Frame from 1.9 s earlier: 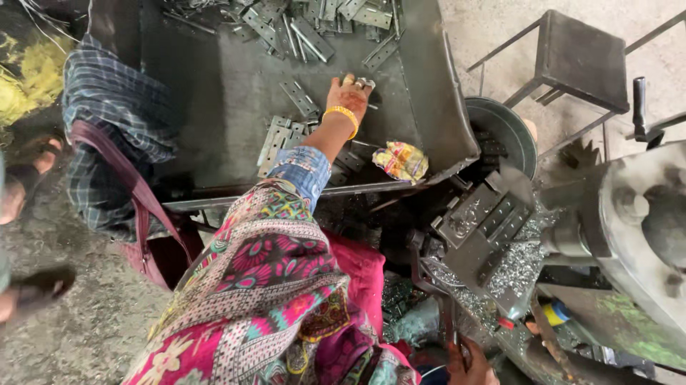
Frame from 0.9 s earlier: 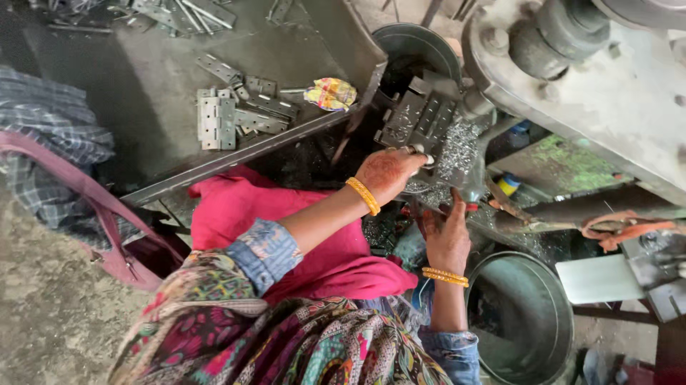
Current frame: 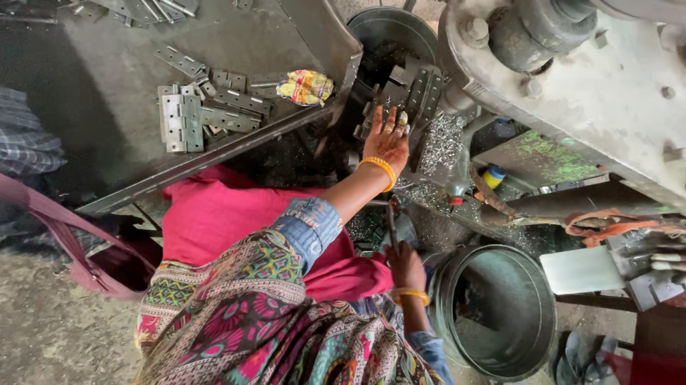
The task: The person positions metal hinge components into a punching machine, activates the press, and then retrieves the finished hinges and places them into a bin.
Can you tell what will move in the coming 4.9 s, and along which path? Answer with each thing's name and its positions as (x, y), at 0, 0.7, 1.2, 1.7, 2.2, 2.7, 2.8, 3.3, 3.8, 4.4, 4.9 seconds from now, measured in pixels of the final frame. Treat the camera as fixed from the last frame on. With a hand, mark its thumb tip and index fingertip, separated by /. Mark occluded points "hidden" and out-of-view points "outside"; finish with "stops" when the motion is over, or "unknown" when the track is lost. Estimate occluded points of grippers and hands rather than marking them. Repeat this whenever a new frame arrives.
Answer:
steel hinge with holes: (409, 130) (424, 114) (405, 151) (414, 143) (410, 138) (409, 121) (412, 119) (422, 108) hidden hidden hidden
shiny steel hinge with holes: (181, 122) (181, 122) (181, 122) (181, 122) (181, 122) (181, 122) (181, 122) (181, 122) (181, 122) (174, 110) (141, 125)
left hand: (402, 138)/(406, 122) (389, 125)/(397, 106) (379, 172)/(388, 151) (402, 151)/(395, 150) (397, 153)/(398, 133) (395, 149)/(396, 133) (396, 146)/(396, 131) (400, 104)/(402, 75) (387, 173)/(389, 164) (184, 95)/(172, 76) (160, 127)/(123, 120)
right hand: (387, 247)/(397, 254) (396, 249)/(405, 252) (393, 241)/(407, 244) (398, 236)/(410, 238) (380, 250)/(390, 253) (380, 249)/(391, 255) (393, 249)/(404, 254) (381, 247)/(391, 248) (395, 237)/(411, 242) (396, 232)/(412, 235) (395, 237)/(411, 240)

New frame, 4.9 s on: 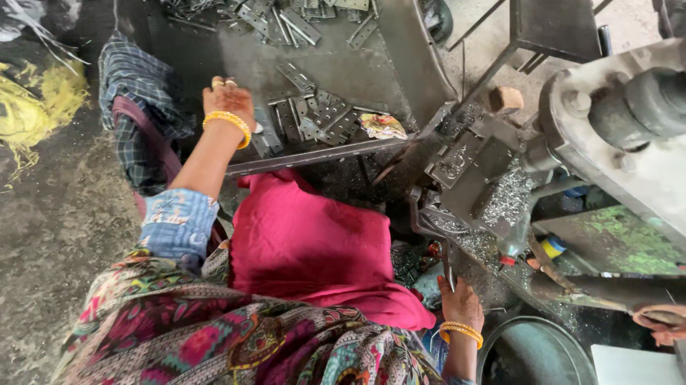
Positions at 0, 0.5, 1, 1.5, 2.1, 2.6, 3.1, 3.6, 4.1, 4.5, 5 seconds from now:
bent metal lever handle: (448, 262) (452, 265) (451, 262) (443, 265) (428, 265) (441, 270) (447, 271) (450, 268) (436, 269) stops
crumpled yellow patterned rag: (383, 126) (395, 130) (402, 129) stops
shiny steel hinge with holes: (244, 120) (378, 137) (477, 195) (478, 184) (477, 174) (491, 166) hidden hidden hidden hidden hidden
dark steel hinge with holes: hidden hidden hidden hidden hidden hidden (473, 208) (477, 200) (479, 189) (478, 170) (482, 175)
left hand: (258, 125)/(231, 113) (385, 140)/(388, 140) (463, 203)/(467, 182) (459, 200)/(456, 187) (462, 186)/(463, 174) (460, 179)/(470, 162) (448, 224)/(456, 207) (454, 208)/(457, 203) (466, 198)/(471, 181) (468, 191)/(469, 177) (464, 197)/(461, 189)
right hand: (441, 278)/(454, 285) (444, 277)/(456, 284) (443, 278)/(456, 279) (434, 280)/(441, 287) (422, 282)/(431, 289) (430, 286)/(436, 294) (441, 283)/(452, 290) (443, 280)/(453, 287) (427, 285)/(434, 293) (430, 279)/(438, 291) (424, 283)/(431, 292)

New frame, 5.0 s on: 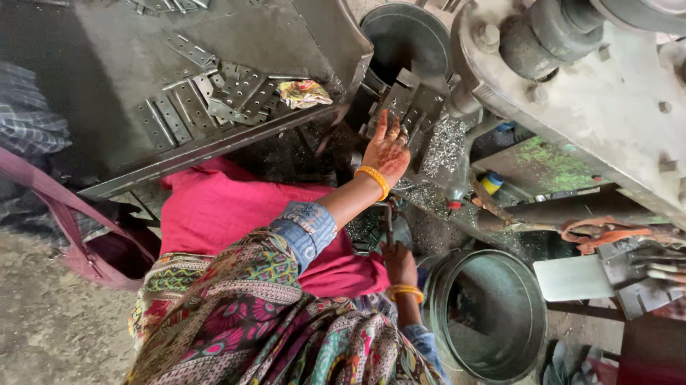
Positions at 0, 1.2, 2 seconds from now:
crumpled yellow patterned rag: (304, 94) (263, 87) (236, 66)
dark steel hinge with holes: (412, 126) (420, 108) (420, 108)
left hand: (397, 153)/(394, 145) (294, 116)/(290, 93) (252, 92)/(247, 71)

